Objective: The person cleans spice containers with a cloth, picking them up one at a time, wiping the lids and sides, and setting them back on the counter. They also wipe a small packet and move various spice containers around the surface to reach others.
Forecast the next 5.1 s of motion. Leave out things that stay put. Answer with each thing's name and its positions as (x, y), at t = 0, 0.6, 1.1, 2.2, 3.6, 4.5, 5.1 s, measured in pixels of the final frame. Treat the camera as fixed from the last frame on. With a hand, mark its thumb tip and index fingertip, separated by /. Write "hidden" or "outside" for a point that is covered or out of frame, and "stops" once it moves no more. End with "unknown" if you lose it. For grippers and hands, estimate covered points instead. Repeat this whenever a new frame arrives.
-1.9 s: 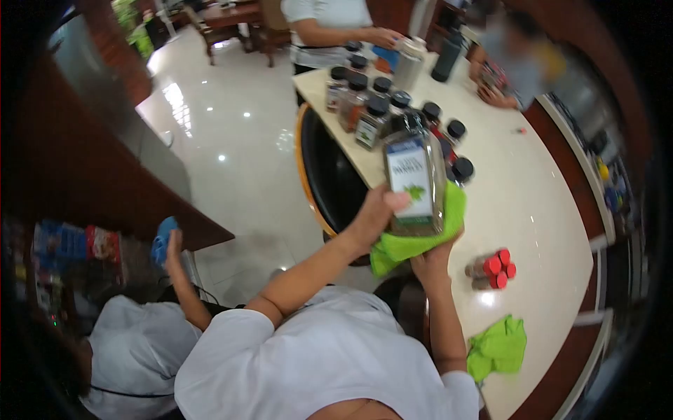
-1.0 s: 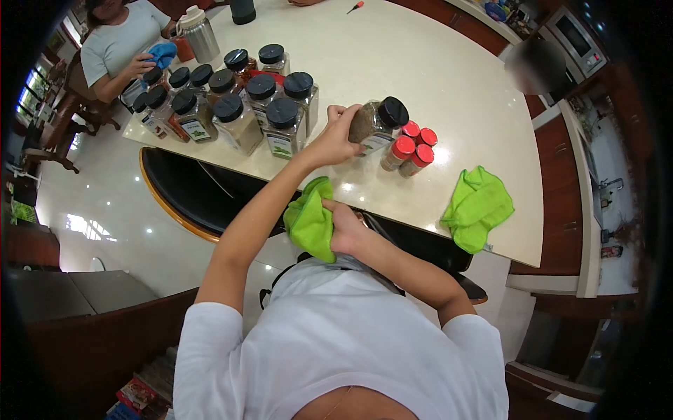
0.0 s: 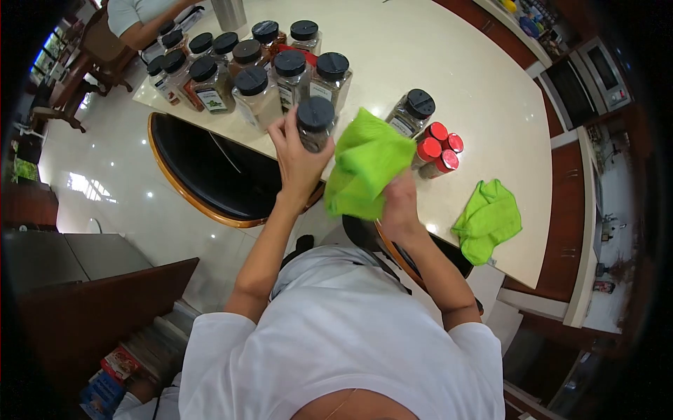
green cleaning cloth: (366, 166) (353, 146) hidden (318, 221) (317, 144) (357, 173) (381, 166)
basil jar with black lid: (314, 124) (317, 149) hidden hidden (249, 161) (301, 151) (325, 118)
left hand: (330, 139)/(293, 106) (336, 174)/(305, 132) (330, 164)/(307, 139) (334, 194)/(302, 166) (283, 179)/(221, 142) (278, 148)/(308, 122) (309, 112)/(335, 105)
right hand: (371, 172)/(358, 142) (351, 149)/(346, 144) (269, 189)/(269, 162) (322, 232)/(333, 195) (315, 131)/(302, 124) (327, 196)/(327, 164) (353, 176)/(352, 157)

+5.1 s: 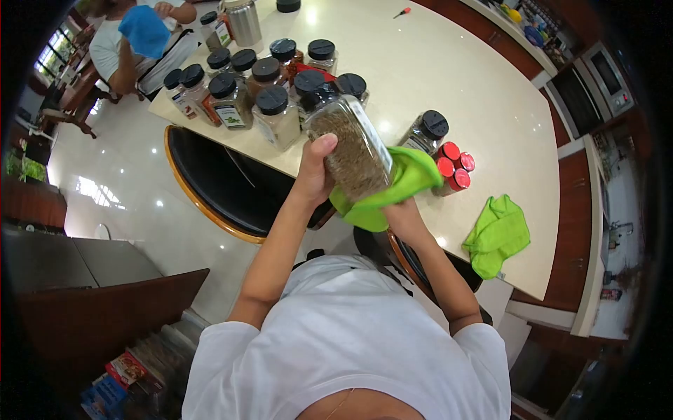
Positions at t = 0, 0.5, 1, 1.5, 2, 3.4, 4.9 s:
green cleaning cloth: (397, 187) (405, 212) (401, 224) (401, 225) (400, 225) (269, 196) (253, 249)
basil jar with black lid: (347, 142) (380, 135) (385, 127) (394, 125) (385, 133) stops
white pepper jar with black lid: (277, 117) (277, 117) (277, 117) (277, 117) (276, 113) (251, 184) (229, 239)
left hand: (333, 136)/(356, 128) (390, 152)/(365, 121) (379, 161)/(352, 134) (396, 136)/(388, 113) (310, 117)/(251, 107) (248, 232)/(216, 212) (236, 275)/(209, 265)
right hand: (371, 196)/(370, 177) (424, 215)/(414, 200) (425, 223)/(414, 212) unknown

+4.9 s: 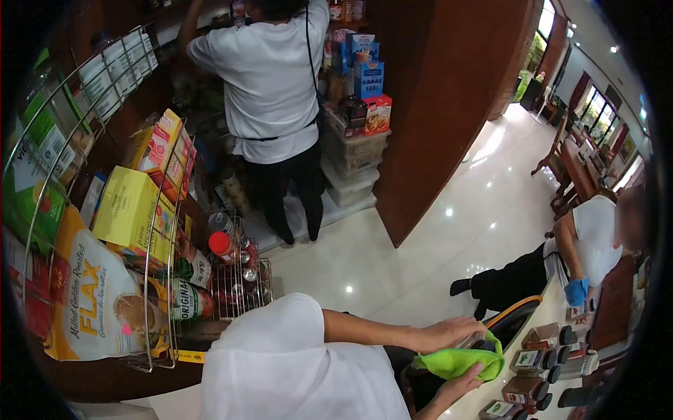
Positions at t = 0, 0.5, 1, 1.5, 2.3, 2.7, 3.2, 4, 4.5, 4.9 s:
green cleaning cloth: (463, 360) (461, 358) (464, 354) (454, 359) (485, 380) outside outside outside outside (450, 414)
white pepper jar with black lid: (475, 343) (475, 341) (472, 337) (482, 328) (523, 340) (522, 384) outside outside (507, 406) (505, 418)
left hand: (464, 347)/(484, 334) (464, 345)/(481, 333) (460, 346)/(476, 332) (480, 346)/(491, 315) (533, 322)/(537, 337) (545, 334)/(549, 379) outside outside (508, 413)/(519, 403) outside/(518, 411)
right hand: (482, 364)/(484, 358) (482, 359)/(482, 353) (474, 354)/(477, 349) (467, 358)/(469, 350) (473, 369)/(493, 359) (466, 399)/(492, 392) outside outside (466, 410)/(473, 410) outside

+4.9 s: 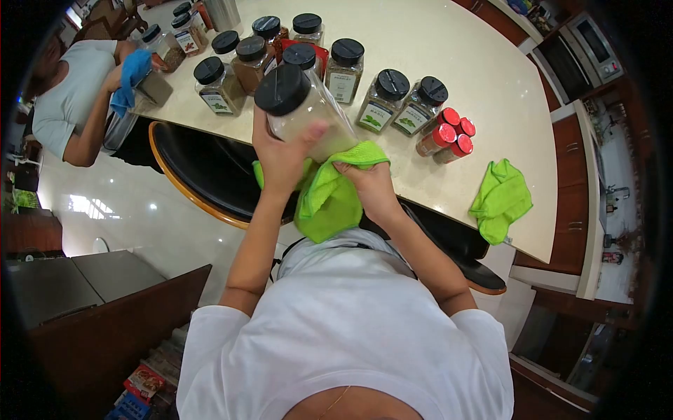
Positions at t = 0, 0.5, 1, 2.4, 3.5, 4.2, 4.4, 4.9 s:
green cleaning cloth: (331, 194) (338, 184) (387, 174) (404, 173) (476, 180) (442, 177) (453, 173) (461, 178)
white pepper jar with black lid: (305, 113) (342, 111) (308, 118) (342, 122) stops
parsley flakes jar with black lid: (343, 70) (343, 70) (343, 70) (355, 32) hidden (423, 126) (445, 124) (465, 138)
left hand: (322, 120)/(287, 90) (337, 113)/(315, 79) (323, 136)/(288, 98) (329, 16)/outside (472, 173)/(486, 136) (413, 89)/(414, 80) (443, 119)/(428, 79) (447, 226)/(438, 114)
right hand: (334, 164)/(333, 148) (346, 159)/(339, 143) (387, 157)/(383, 149) (424, 160)/(421, 147) (485, 152)/(482, 135) (409, 192)/(409, 175) (411, 172)/(417, 150) (426, 176)/(430, 152)

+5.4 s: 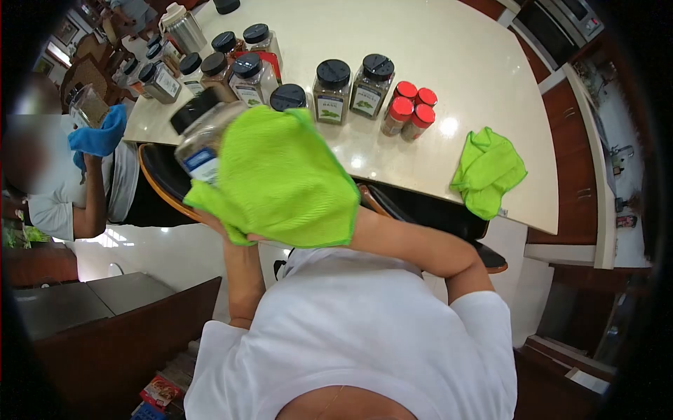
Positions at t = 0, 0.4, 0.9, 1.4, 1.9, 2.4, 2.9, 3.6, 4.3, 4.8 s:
green cleaning cloth: (282, 178) (224, 207) (234, 199) (242, 191) (262, 176) (254, 169) (348, 171) (412, 136) (406, 70) (372, 44)
parsley flakes jar with black lid: (371, 85) (371, 85) (371, 85) (371, 85) (371, 85) (371, 85) (371, 85) (371, 85) (366, 85) (338, 45)
parsley flakes jar with black lid: (208, 136) (158, 189) (158, 193) (171, 162) (198, 138) (208, 133) (224, 126) (238, 116) stops
left hand: (183, 198)/(206, 161) (147, 246)/(164, 207) (149, 234)/(168, 205) (169, 196)/(178, 155) (205, 160)/(208, 144) (155, 178)/(206, 138) (228, 129)/(218, 122) (199, 111)/(186, 91) (264, 38)/(256, 29) (255, 77)/(257, 44)
right hand: (272, 210)/(260, 183) (224, 222)/(205, 197) unknown

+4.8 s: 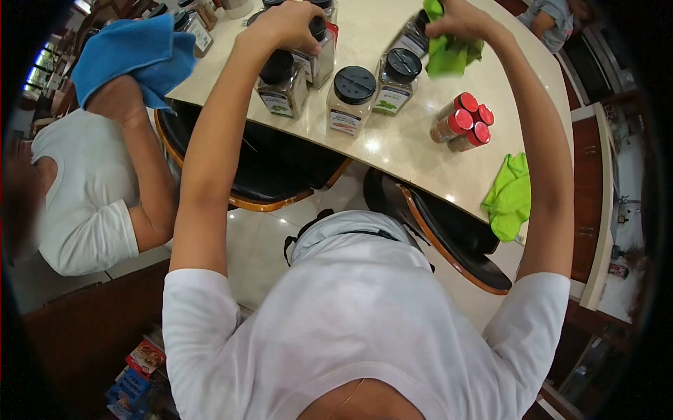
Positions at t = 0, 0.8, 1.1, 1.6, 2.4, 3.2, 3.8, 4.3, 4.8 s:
green cleaning cloth: (450, 47) (482, 48) (507, 72) (436, 90) (554, 122) (522, 142) (278, 102) (328, 105) (316, 124)
basil jar with black lid: (396, 81) (396, 81) (396, 81) (408, 88) (450, 59) stops
white pepper jar with black lid: (350, 100) (350, 100) (350, 100) (350, 100) (376, 106) (428, 86) stops
parsley flakes jar with black lid: (281, 84) (281, 84) (281, 84) (319, 68) (367, 49) stops
herb jar with black lid and leaf label: (314, 52) (379, 43) (394, 42) stops
small red and green packet: (331, 34) (331, 34) (331, 34) (331, 34) (331, 34) (316, 44) (304, 57) (285, 77) (326, 64)
left hand: (315, 48)/(322, 11) (389, 35)/(389, 15) (348, 36)/outside (332, 87)/(300, 51) (371, 142)/(349, 90) (300, 38)/(308, 23) (279, 97)/(276, 77) (273, 81)/(291, 79) (272, 103)/(311, 86)
right hand: (433, 33)/(442, 21) (483, 16)/(483, 7) (501, 38)/(505, 42) (418, 75)/(445, 66) (585, 94)/(581, 91) (567, 119)/(555, 108) (260, 145)/(282, 72) (356, 58)/(343, 62) (352, 155)/(341, 142)

